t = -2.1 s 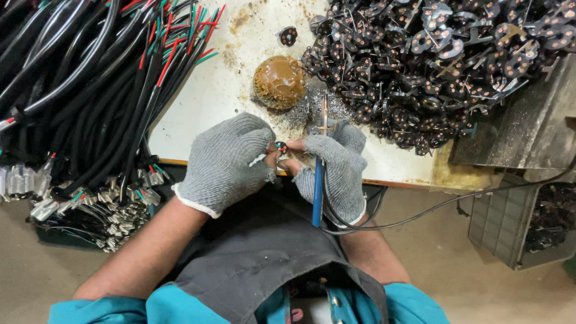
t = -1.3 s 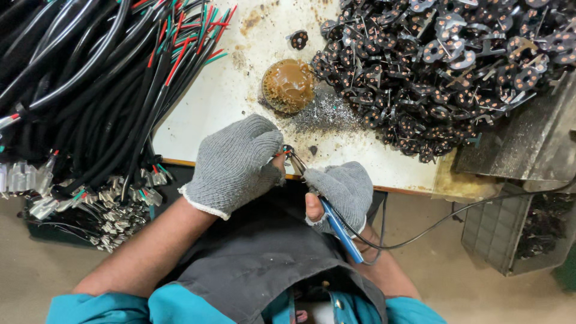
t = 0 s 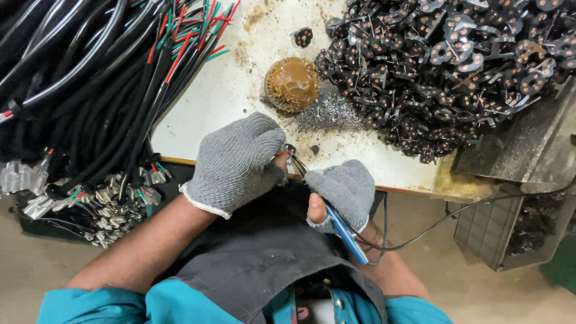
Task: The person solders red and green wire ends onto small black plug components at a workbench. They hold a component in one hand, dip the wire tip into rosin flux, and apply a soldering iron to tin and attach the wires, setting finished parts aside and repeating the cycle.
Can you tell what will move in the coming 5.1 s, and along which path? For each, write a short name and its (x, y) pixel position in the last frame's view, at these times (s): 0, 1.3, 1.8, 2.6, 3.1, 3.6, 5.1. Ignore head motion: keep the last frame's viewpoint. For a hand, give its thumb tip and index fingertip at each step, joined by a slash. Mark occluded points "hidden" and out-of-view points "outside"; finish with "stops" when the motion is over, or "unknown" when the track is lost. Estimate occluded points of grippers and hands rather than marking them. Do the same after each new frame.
blue-handled soldering iron: (329, 209) (381, 190) (405, 155) (366, 169) (340, 159) (333, 189) (342, 169)
black cable with red and green wires: (279, 154) (280, 154) (279, 156) (282, 154) (283, 155) (260, 167) hidden
small round black plug: hidden hidden hidden (334, 145) (322, 136) (319, 143) (307, 153)
left hand: (284, 155)/(277, 146) (283, 154)/(277, 147) (283, 155)/(276, 150) (285, 154)/(279, 149) (284, 155)/(280, 149) (254, 184)/(253, 151) (222, 149)/(220, 128)
right hand: (313, 193)/(310, 179) (347, 173)/(370, 147) (370, 130)/(396, 139) (338, 151)/(343, 146) (317, 151)/(329, 135) (319, 162)/(321, 168) (296, 164)/(323, 156)

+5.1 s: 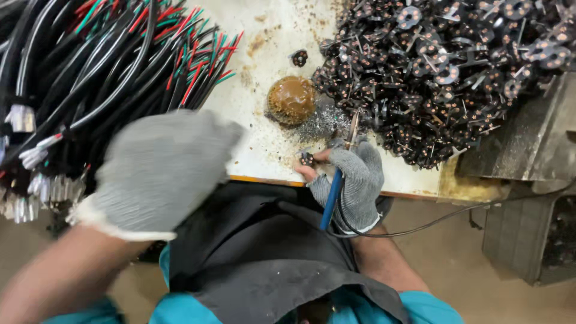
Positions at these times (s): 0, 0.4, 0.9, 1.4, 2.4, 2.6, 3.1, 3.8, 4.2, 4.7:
blue-handled soldering iron: (339, 173) (337, 175) (361, 193) (355, 199) (360, 197) (361, 189) (346, 172) (332, 178) (353, 199) (338, 213)
black cable with red and green wires: hidden (173, 123) (279, 197) (288, 200) (283, 192) (282, 181) (249, 110) (261, 161) (287, 164) (295, 164)
left hand: (228, 157)/(226, 139) (183, 138)/(165, 115) (261, 215)/(267, 197) (289, 234)/(303, 194) (298, 203)/(294, 190) (298, 182)/(289, 177) (270, 115)/(260, 114) (278, 165)/(271, 162) (291, 169)/(288, 163) (294, 171)/(294, 161)
right hand: (298, 170)/(320, 161) (297, 175)/(319, 163) (307, 203)/(325, 177) (305, 204)/(309, 196) (311, 198)/(315, 192) (313, 183)/(327, 180) (311, 159)/(337, 154) (296, 174)/(310, 155) (337, 216)/(346, 167) (321, 198)/(321, 187)

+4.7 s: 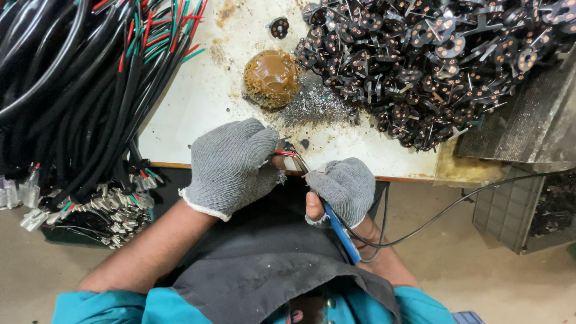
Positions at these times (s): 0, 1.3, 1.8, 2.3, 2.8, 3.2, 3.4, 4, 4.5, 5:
blue-handled soldering iron: (327, 207) (320, 209) (315, 208) (341, 184) (336, 168) (338, 172) (340, 176) (341, 175) (349, 166) (347, 163)
black cable with red and green wires: (277, 154) (274, 154) (275, 155) (276, 155) (277, 156) (270, 167) (261, 168) (256, 169) (207, 124) (206, 94)
small round black plug: (289, 148) (289, 148) (289, 148) (286, 149) (284, 148) (283, 145) (282, 144) (280, 140) (219, 80) (220, 61)
left hand: (277, 162)/(275, 152) (276, 162)/(265, 156) (277, 161)/(267, 155) (273, 161)/(269, 151) (277, 164)/(268, 151) (278, 177)/(272, 156) (272, 172)/(271, 165) (273, 183)/(269, 174) (241, 117)/(217, 123) (234, 91)/(220, 93)
right hand: (308, 190)/(307, 178) (304, 196)/(299, 183) (295, 185)/(302, 195) (323, 191)/(329, 156) (292, 165)/(330, 140) (284, 164)/(288, 166) (290, 167)/(298, 167) (291, 176)/(304, 167) (307, 154)/(340, 149) (304, 151)/(329, 143)

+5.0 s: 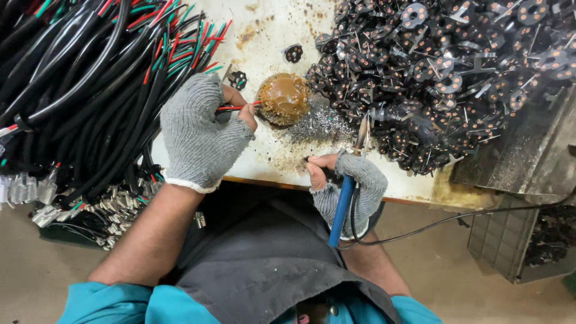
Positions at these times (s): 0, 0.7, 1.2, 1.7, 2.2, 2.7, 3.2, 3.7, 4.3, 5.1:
blue-handled soldering iron: (349, 182) (344, 204) (321, 187) (323, 185) (323, 183) (328, 193) (325, 218) (317, 219) stops
black cable with red and green wires: (223, 110) (256, 181) (269, 175) (271, 166) (274, 166) (277, 167) stops
small round black plug: (238, 80) (292, 172) (290, 170) (290, 162) stops
left hand: (249, 109)/(237, 110) (278, 199)/(269, 195) (276, 182)/(270, 175) (281, 175)/(270, 170) (282, 172)/(272, 166) (281, 170)/(274, 166) (282, 170)/(272, 165) (279, 172)/(270, 166) (283, 168)/(271, 164) (282, 173)/(272, 165)
right hand: (309, 167)/(334, 162) (291, 191)/(309, 169) (299, 174)/(295, 152) (285, 178)/(296, 157) (286, 179)/(299, 158) (290, 202)/(306, 166) (308, 208)/(311, 191) (305, 209)/(304, 192) stops

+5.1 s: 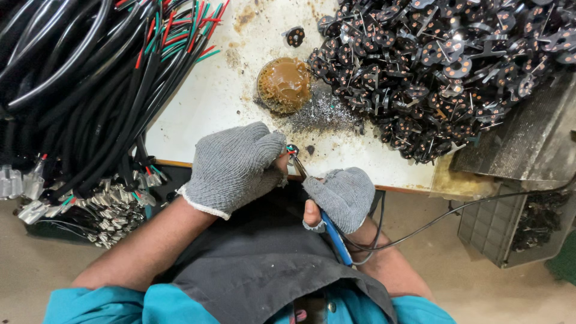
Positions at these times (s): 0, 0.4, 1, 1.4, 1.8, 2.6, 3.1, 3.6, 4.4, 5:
blue-handled soldering iron: (322, 212) (343, 200) (387, 170) (362, 177) (345, 178) (320, 177) (341, 171) (341, 178) (332, 175) (355, 192)
black cable with red and green wires: (282, 154) (281, 155) (281, 157) (281, 157) (281, 157) (280, 156) (244, 188) hidden hidden hidden
black cable with red and green wires: hidden hidden hidden hidden hidden hidden hidden hidden (120, 118) (241, 178)
small round black plug: (292, 149) (292, 151) (291, 153) (292, 153) (291, 154) (292, 152) (285, 170) hidden hidden hidden
small round black plug: hidden hidden hidden (317, 156) (311, 160) (312, 143) (312, 144) (316, 156) (301, 157) hidden
left hand: (284, 162)/(274, 155) (284, 157)/(274, 154) (284, 158)/(273, 155) (285, 158)/(275, 154) (284, 158)/(275, 154) (283, 159)/(271, 156) (233, 200)/(235, 181) (321, 124)/(374, 43) (140, 148)/(92, 119) (205, 202)/(210, 195)
right hand: (307, 202)/(306, 186) (330, 180)/(335, 174) (355, 137)/(386, 145) (334, 158)/(338, 157) (316, 162)/(317, 155) (312, 162)/(307, 156) (313, 158)/(316, 149) (328, 163)/(326, 156) (292, 167)/(313, 154) (297, 198)/(318, 165)

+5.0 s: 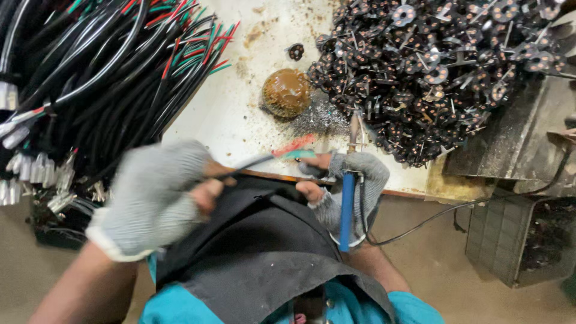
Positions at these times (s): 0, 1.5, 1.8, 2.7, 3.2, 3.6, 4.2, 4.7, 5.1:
blue-handled soldering iron: (348, 182) (359, 189) (355, 186) (353, 177) (341, 167) (336, 167) (325, 176) (338, 205) (334, 209)
black cable with red and green wires: (248, 165) (273, 183) (274, 183) (277, 169) (231, 101) (233, 97) (254, 148) (284, 159) (286, 157)
left hand: (217, 183)/(220, 179) (288, 194)/(291, 183) (292, 190)/(286, 184) (290, 172)/(282, 165) (260, 104)/(246, 104) (261, 98)/(247, 100) (270, 151)/(261, 148) (285, 162)/(279, 157) (289, 159)/(279, 155)
right hand: (297, 186)/(315, 159) (309, 185)/(315, 181) (308, 188)/(314, 179) (308, 172)/(317, 166) (309, 154)/(318, 147) (307, 158)/(313, 145) (288, 173)/(307, 154) (316, 194)/(326, 181) (317, 195)/(319, 183)

